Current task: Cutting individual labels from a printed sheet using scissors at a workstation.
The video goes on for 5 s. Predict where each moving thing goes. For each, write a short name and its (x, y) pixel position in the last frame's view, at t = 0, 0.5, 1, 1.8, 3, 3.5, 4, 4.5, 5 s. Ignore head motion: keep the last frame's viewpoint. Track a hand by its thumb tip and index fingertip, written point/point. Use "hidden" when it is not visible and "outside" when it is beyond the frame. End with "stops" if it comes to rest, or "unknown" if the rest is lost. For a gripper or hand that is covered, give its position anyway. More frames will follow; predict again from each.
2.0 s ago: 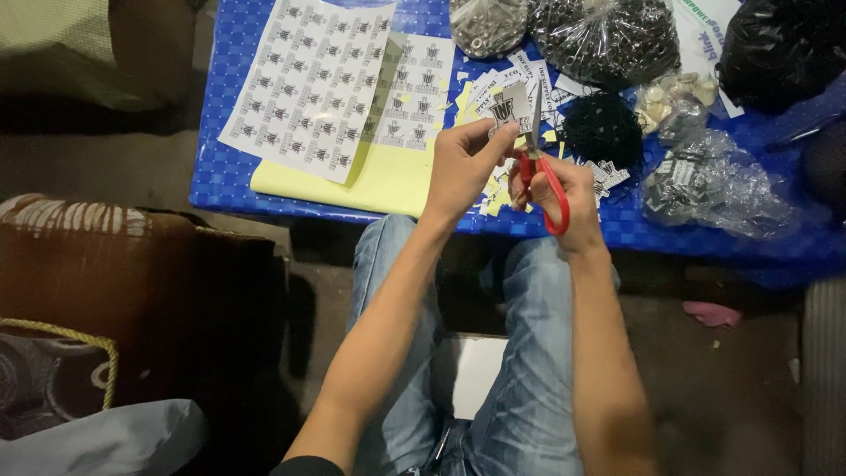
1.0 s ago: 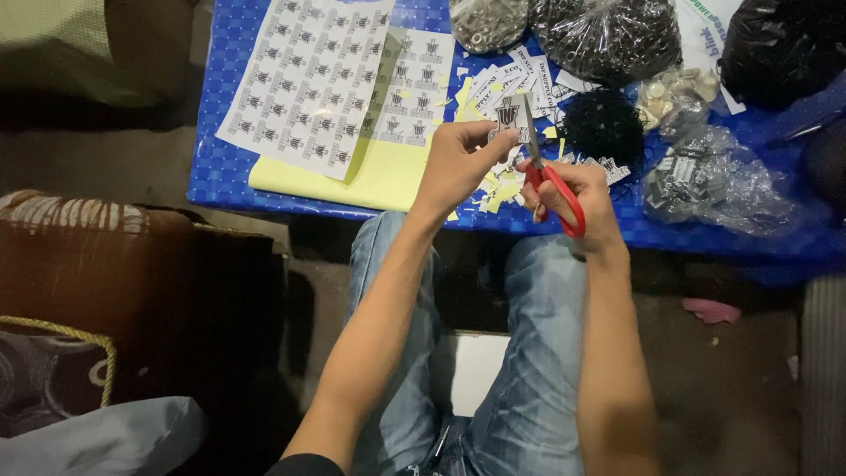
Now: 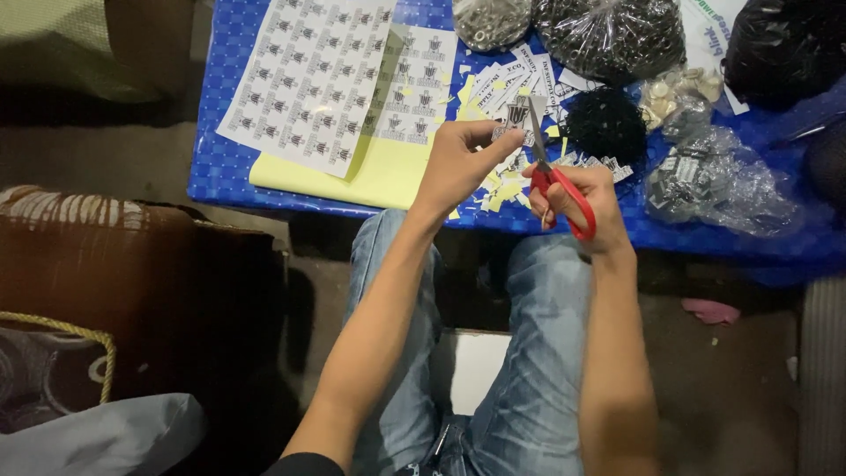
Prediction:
small printed label: (518, 116) (534, 112) (534, 108) (527, 104) (532, 109) (532, 109) (536, 112) (536, 111) (529, 100)
left hand: (520, 132)/(514, 158) (525, 119)/(518, 149) (524, 120)/(521, 140) (539, 125)/(532, 145) (532, 124)/(532, 132) (523, 120)/(522, 128) (526, 112)/(524, 126) (523, 116)/(521, 133) (525, 114)/(528, 123)
right hand: (545, 181)/(539, 208) (542, 186)/(537, 210) (541, 180)/(523, 203) (553, 159)/(521, 187) (559, 177)/(523, 172) (549, 182)/(527, 201) (541, 186)/(534, 211) (545, 182)/(525, 204) (546, 160)/(506, 181)

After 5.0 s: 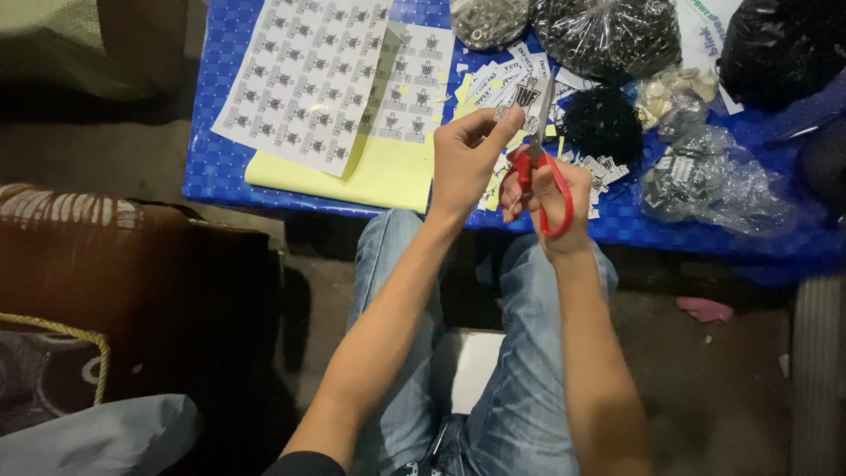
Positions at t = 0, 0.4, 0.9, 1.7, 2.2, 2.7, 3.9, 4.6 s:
small printed label: (526, 98) (524, 106) (522, 107) (527, 105) (517, 109) (516, 113) (518, 127) (531, 115)
left hand: (521, 112)/(524, 122) (519, 111)/(515, 124) (508, 108)/(512, 130) (509, 112)/(510, 144) (511, 117)/(514, 145) (515, 118)/(521, 139) (514, 106)/(520, 123) (519, 117)/(527, 121)
right hand: (543, 159)/(502, 179) (532, 174)/(522, 208) (528, 176)/(517, 209) (532, 167)/(510, 195) (530, 177)/(522, 206) (525, 176)/(524, 209) (523, 176)/(514, 208) (537, 165)/(513, 205)

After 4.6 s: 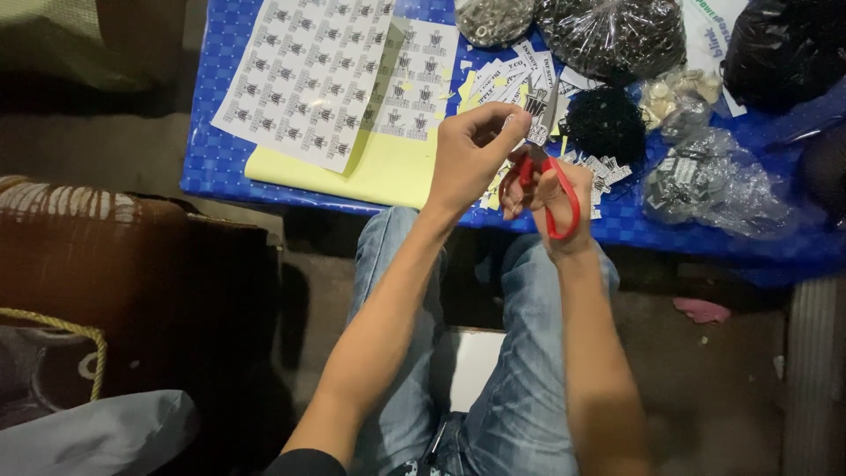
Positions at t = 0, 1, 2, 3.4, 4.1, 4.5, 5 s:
red-handled scissors: (538, 155) (527, 155) (531, 154) (533, 153) (530, 154) (536, 152) (522, 147)
left hand: (525, 117)/(532, 121) (515, 102)/(525, 112) (517, 107)/(528, 113) (525, 112)/(534, 123) (519, 106)/(528, 117) (532, 115)/(536, 124) (511, 102)/(520, 102)
right hand: (543, 166)/(518, 205) (517, 167)/(501, 204) (522, 165)/(506, 201) (528, 162)/(504, 190) (526, 162)/(499, 194) (541, 154)/(509, 181) (498, 161)/(490, 188)

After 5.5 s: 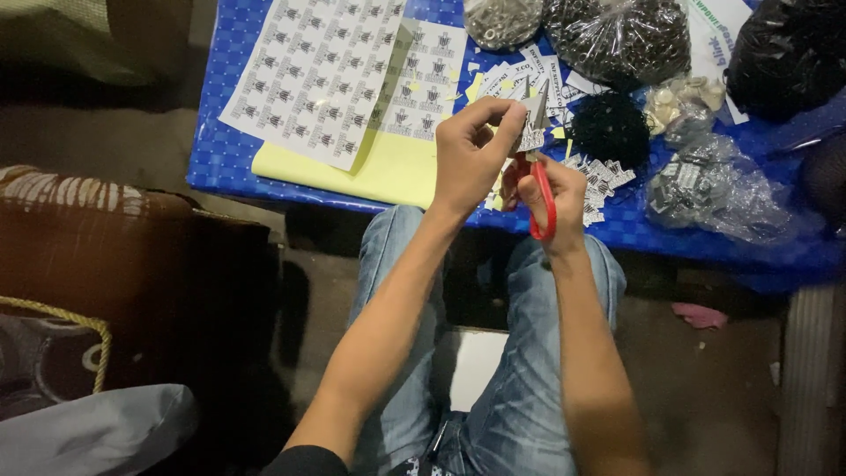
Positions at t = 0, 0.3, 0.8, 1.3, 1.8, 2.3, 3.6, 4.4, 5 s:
red-handled scissors: (533, 157) (537, 158) (538, 157) (538, 157) (537, 159) (538, 157) (545, 158) (538, 155) (566, 123)
small printed label: (530, 127) (534, 133) (535, 132) (536, 133) (534, 135) (537, 134) (539, 140) (528, 143) (518, 144)
left hand: (521, 105)/(529, 115) (526, 108)/(534, 116) (527, 107)/(533, 119) (525, 109)/(532, 120) (526, 110)/(532, 120) (529, 109)/(536, 122) (532, 116)/(539, 131) (526, 113)/(531, 125) (525, 139)/(519, 152)
right hand: (514, 177)/(504, 194) (522, 175)/(511, 196) (519, 175)/(511, 193) (520, 171)/(507, 199) (524, 170)/(510, 203) (523, 168)/(508, 197) (537, 167)/(519, 199) (523, 170)/(524, 201) (531, 132)/(541, 116)

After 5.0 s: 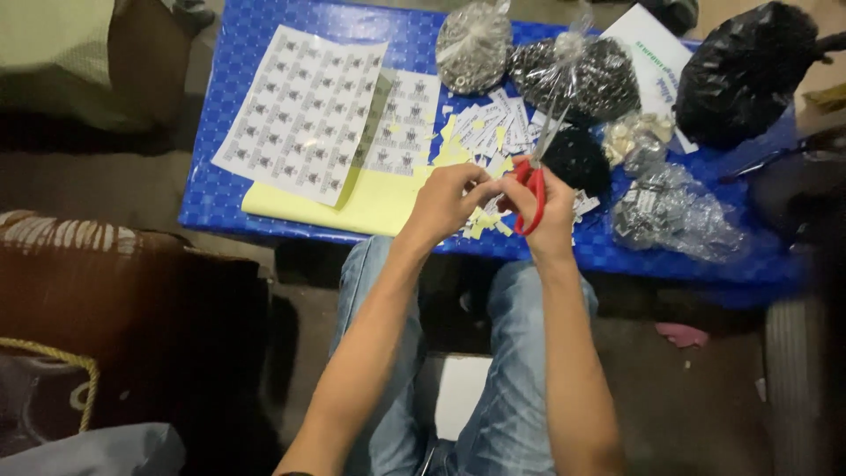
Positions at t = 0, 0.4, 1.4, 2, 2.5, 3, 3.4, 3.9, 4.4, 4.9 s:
red-handled scissors: (531, 171) (546, 166) (551, 163) (557, 165) (528, 173) stops
small printed label: (492, 189) (499, 178) (499, 167) (503, 144) (504, 142) (506, 143) (505, 142) (506, 143) stops
left hand: (497, 185)/(493, 196) (520, 174)/(501, 171) (511, 156)/(507, 181) (516, 136)/(514, 166) (516, 142)/(517, 153) (517, 144)/(517, 153) (514, 144)/(514, 153) (516, 142)/(519, 155) (515, 144)/(519, 155) (524, 140)/(526, 156)
right hand: (501, 179)/(510, 165) (513, 168)/(524, 157) (517, 165)/(529, 150) (531, 163)/(533, 156) (494, 177)/(497, 180) (501, 177)/(499, 193) (503, 176)/(502, 196) (506, 177)/(502, 197) stops

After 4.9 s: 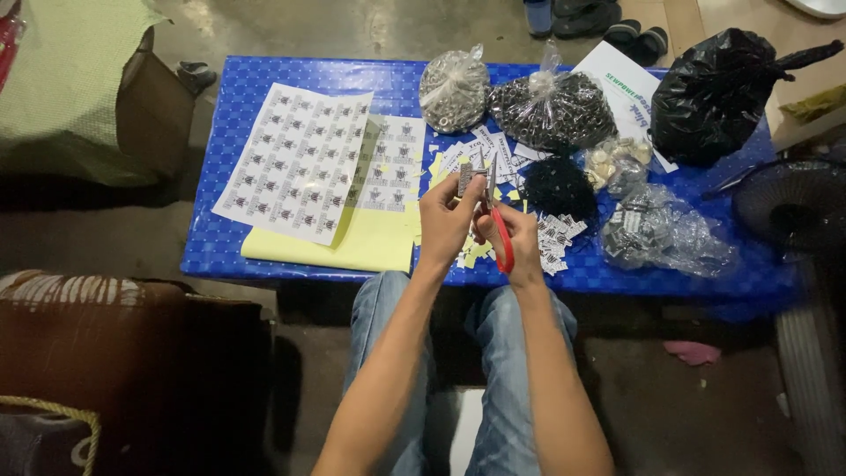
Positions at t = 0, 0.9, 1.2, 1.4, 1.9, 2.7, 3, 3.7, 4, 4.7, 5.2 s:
red-handled scissors: (493, 209) (492, 207) (492, 207) (493, 207) (486, 207) (536, 194) (534, 194) (488, 205) (488, 208) (480, 212) (480, 209)
small printed label: (472, 180) (471, 181) (471, 181) (472, 181) (457, 175) (488, 193) (485, 195) (466, 182) (467, 187) (456, 191) (463, 191)
left hand: (482, 178)/(487, 192) (482, 179)/(486, 190) (480, 178)/(487, 192) (482, 178)/(488, 192) (470, 169)/(476, 185) (498, 190)/(497, 208) (496, 191)/(495, 209) (480, 176)/(484, 177) (489, 186)/(488, 185) (474, 184)/(475, 183) (473, 183)/(475, 183)
right hand: (471, 212)/(471, 237) (475, 209)/(471, 237) (476, 207)/(470, 234) (474, 208)/(471, 235) (458, 216)/(463, 204) (504, 195)/(518, 179) (501, 196)/(515, 179) (452, 213)/(460, 216) (456, 213)/(468, 229) (451, 222)/(459, 227) (460, 208)/(462, 227)

